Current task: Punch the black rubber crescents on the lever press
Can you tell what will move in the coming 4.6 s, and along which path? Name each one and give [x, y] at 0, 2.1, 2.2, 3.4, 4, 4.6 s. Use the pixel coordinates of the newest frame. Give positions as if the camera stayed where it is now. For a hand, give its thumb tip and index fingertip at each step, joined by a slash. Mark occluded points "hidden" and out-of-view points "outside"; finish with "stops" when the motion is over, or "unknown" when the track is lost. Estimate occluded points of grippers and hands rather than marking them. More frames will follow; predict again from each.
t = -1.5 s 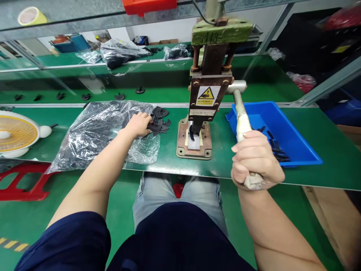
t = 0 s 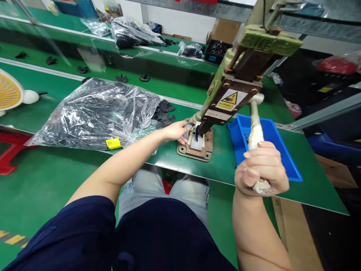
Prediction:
tape-wrapped press lever: [256, 137] hidden [360, 89] stops
black rubber crescent: [197, 133] [197, 133] [197, 133] [193, 146] stops
black rubber crescent: [188, 130] [187, 131] [184, 132] [181, 145] [183, 149] [189, 149]
left hand: [194, 129]/[190, 130] [194, 131]/[183, 131] [190, 131]/[180, 131] [188, 147]/[178, 145] [185, 142]/[177, 147] [192, 141]/[184, 141]

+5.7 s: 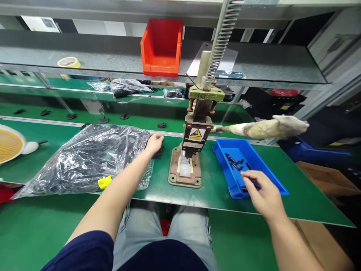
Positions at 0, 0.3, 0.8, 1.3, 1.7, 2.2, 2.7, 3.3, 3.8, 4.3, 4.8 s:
tape-wrapped press lever: [262, 129] [262, 129] [262, 129] [262, 129] [262, 129] [262, 129] [262, 129] [262, 129] [262, 129] [258, 130] [221, 161]
small black strip: hidden hidden hidden hidden hidden hidden hidden [194, 191] [179, 199] [182, 161] [184, 161]
left hand: [166, 139]/[165, 142] [163, 165]/[164, 172] [165, 170]/[164, 176] [166, 170]/[165, 176] [164, 169]/[164, 177] [164, 170]/[164, 178] [165, 171]/[164, 178] [178, 197]/[178, 186] [179, 204]/[180, 198] [177, 162]/[179, 162] [180, 163]/[184, 163]
right hand: [244, 180]/[241, 175] [237, 186]/[237, 168] [231, 181]/[232, 176] [231, 180]/[235, 176] [237, 180]/[241, 178] [237, 182]/[237, 169] unknown

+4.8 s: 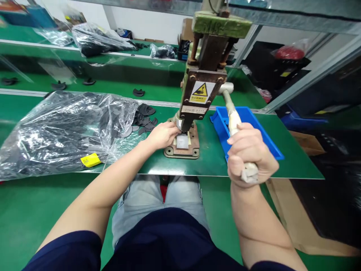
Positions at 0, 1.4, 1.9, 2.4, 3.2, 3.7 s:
black rubber crescent: hidden [152, 125] [160, 125] [177, 130] [179, 130] [182, 132]
left hand: [178, 134]/[182, 134] [146, 130]/[151, 124] [160, 127]/[159, 128] [183, 130]/[175, 129] [186, 133]/[182, 130] [150, 107]/[147, 104]

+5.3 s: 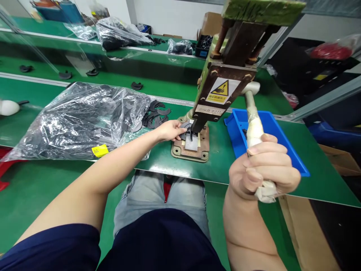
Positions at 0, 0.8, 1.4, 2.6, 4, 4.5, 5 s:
tape-wrapped press lever: [255, 131] [330, 92] [350, 65] stops
black rubber crescent: [192, 133] [190, 132] [179, 160] [173, 161] [158, 89] stops
black rubber crescent: [185, 129] [183, 131] [175, 153] [172, 161] hidden hidden hidden
left hand: [188, 130]/[181, 131] [188, 131]/[182, 133] [181, 154]/[171, 156] [177, 157]/[170, 153] [168, 137]/[166, 135] [161, 143]/[161, 144] [173, 158]/[176, 149]
right hand: [253, 171]/[255, 175] [270, 113]/[282, 106] [177, 157]/[182, 154] [179, 165]/[177, 163] [254, 166]/[248, 149] [255, 153]/[256, 152] [211, 161]/[212, 157]

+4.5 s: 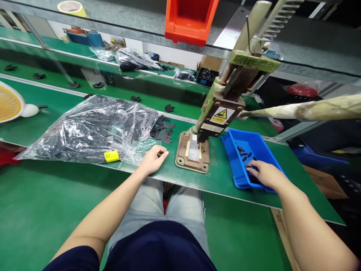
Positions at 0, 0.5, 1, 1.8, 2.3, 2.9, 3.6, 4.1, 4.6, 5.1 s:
tape-wrapped press lever: [305, 111] [305, 111] [305, 111] [324, 120] [248, 147] stops
small black strip: hidden [210, 168] [191, 181] [194, 145] [193, 145] hidden hidden hidden hidden hidden
black rubber crescent: hidden hidden hidden hidden hidden hidden [181, 145] [191, 143] [192, 144] [192, 147]
left hand: [167, 152]/[167, 154] [180, 167]/[182, 159] [187, 183]/[192, 178] [188, 147]/[193, 147] [187, 141]/[189, 142] [167, 127]/[170, 120] [180, 148]/[177, 148] [194, 144]/[188, 143] [198, 145]/[191, 145] [200, 147]/[191, 147]
right hand: [248, 168]/[249, 167] [213, 170]/[213, 168] [196, 175]/[196, 180] outside/[290, 113] [236, 173]/[242, 181] [241, 174]/[243, 180] [240, 173]/[244, 180] [241, 174]/[244, 181] [242, 175]/[243, 180] [245, 175]/[244, 180]

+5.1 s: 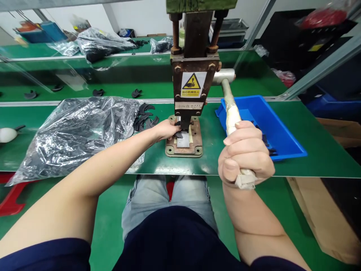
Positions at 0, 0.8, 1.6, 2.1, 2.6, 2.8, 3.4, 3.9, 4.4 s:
tape-wrapped press lever: [233, 117] [228, 126] [226, 120] [228, 117] [230, 119] [231, 118] [230, 118] stops
black rubber crescent: hidden hidden hidden hidden [153, 124] [152, 123] [153, 122] [169, 126] [174, 128]
left hand: [188, 128]/[178, 131] [162, 132]/[163, 140] [179, 183]/[176, 182] [154, 142]/[155, 141] [149, 133]/[153, 126] [150, 132]/[153, 123] [151, 128]/[148, 127] [173, 128]/[165, 123] [179, 127]/[170, 127]

